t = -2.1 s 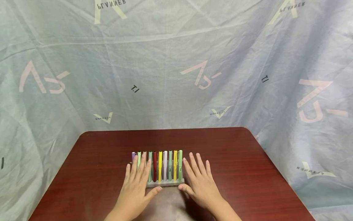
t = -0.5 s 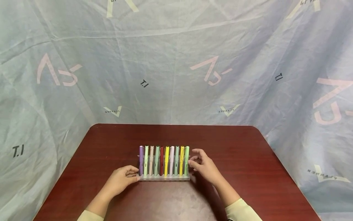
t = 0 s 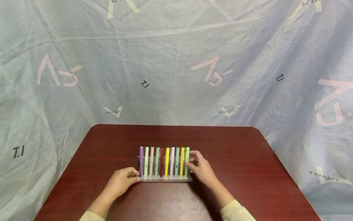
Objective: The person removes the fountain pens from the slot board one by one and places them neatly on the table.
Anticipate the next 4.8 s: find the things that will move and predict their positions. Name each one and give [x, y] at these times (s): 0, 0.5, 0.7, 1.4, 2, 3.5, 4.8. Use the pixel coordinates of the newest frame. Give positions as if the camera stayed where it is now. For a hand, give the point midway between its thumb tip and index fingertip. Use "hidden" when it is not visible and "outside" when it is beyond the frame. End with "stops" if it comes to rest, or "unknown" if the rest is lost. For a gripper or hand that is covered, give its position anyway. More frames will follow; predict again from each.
light green fountain pen: [187, 161] [193, 158] [198, 158] [192, 170] stops
yellow fountain pen: [182, 161] [182, 161] [182, 161] [182, 161] [182, 161] [182, 163] [196, 172]
right hand: [189, 159] [195, 153] [199, 153] [193, 165] [193, 164] [183, 165] [197, 170]

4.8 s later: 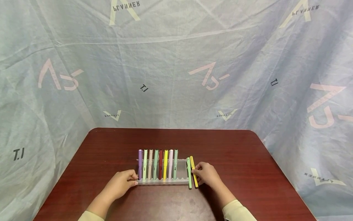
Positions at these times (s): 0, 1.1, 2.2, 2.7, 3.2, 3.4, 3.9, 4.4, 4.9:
gray-green fountain pen: [175, 164] [175, 164] [183, 163] [190, 166] [197, 166] [199, 167] [199, 171] stops
right hand: [195, 172] [182, 167] [184, 163] [191, 166] [198, 166] [200, 167] [199, 171] [199, 170] [192, 165]

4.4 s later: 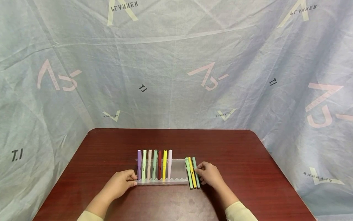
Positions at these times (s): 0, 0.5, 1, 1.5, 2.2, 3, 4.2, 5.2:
pale lilac fountain pen: [169, 164] [169, 164] [169, 164] [170, 165] [178, 167] [187, 168] [201, 172] [200, 173]
right hand: [198, 170] [191, 165] [173, 168] [171, 168] [178, 168] [188, 168] [202, 171] [201, 171]

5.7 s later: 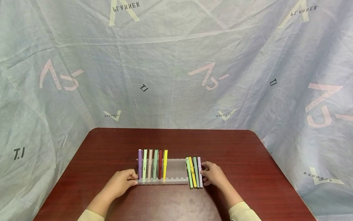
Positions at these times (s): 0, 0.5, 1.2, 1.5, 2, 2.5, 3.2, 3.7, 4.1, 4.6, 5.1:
bright yellow fountain pen: [165, 164] [165, 164] [165, 164] [166, 165] [171, 164] [178, 166] [190, 166] [205, 165] [205, 171] [204, 171] [203, 171]
right hand: [202, 169] [201, 164] [167, 168] [167, 168] [172, 166] [179, 169] [191, 167] [206, 167] [207, 171] stops

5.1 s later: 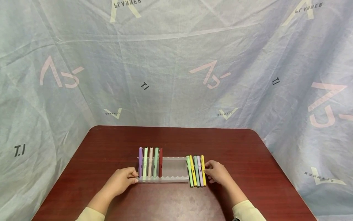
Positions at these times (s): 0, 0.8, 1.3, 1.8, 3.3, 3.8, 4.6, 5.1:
dark red fountain pen: [161, 163] [161, 163] [161, 163] [160, 163] [179, 166] [187, 165] [209, 165] [207, 169]
right hand: [206, 169] [182, 165] [164, 165] [162, 166] [180, 168] [188, 167] [210, 166] [209, 170]

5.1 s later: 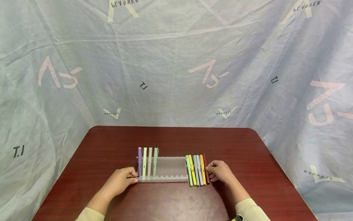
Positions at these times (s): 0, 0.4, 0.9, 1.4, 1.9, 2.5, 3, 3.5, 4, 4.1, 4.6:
mint green fountain pen: [155, 162] [155, 162] [155, 162] [155, 162] [155, 162] [155, 162] [155, 162] [156, 163] [163, 166] [165, 166] [174, 165]
right hand: [208, 169] [208, 169] [209, 163] [196, 159] [174, 166] [157, 168] [156, 168] [157, 167] [163, 170] [165, 170] [175, 169]

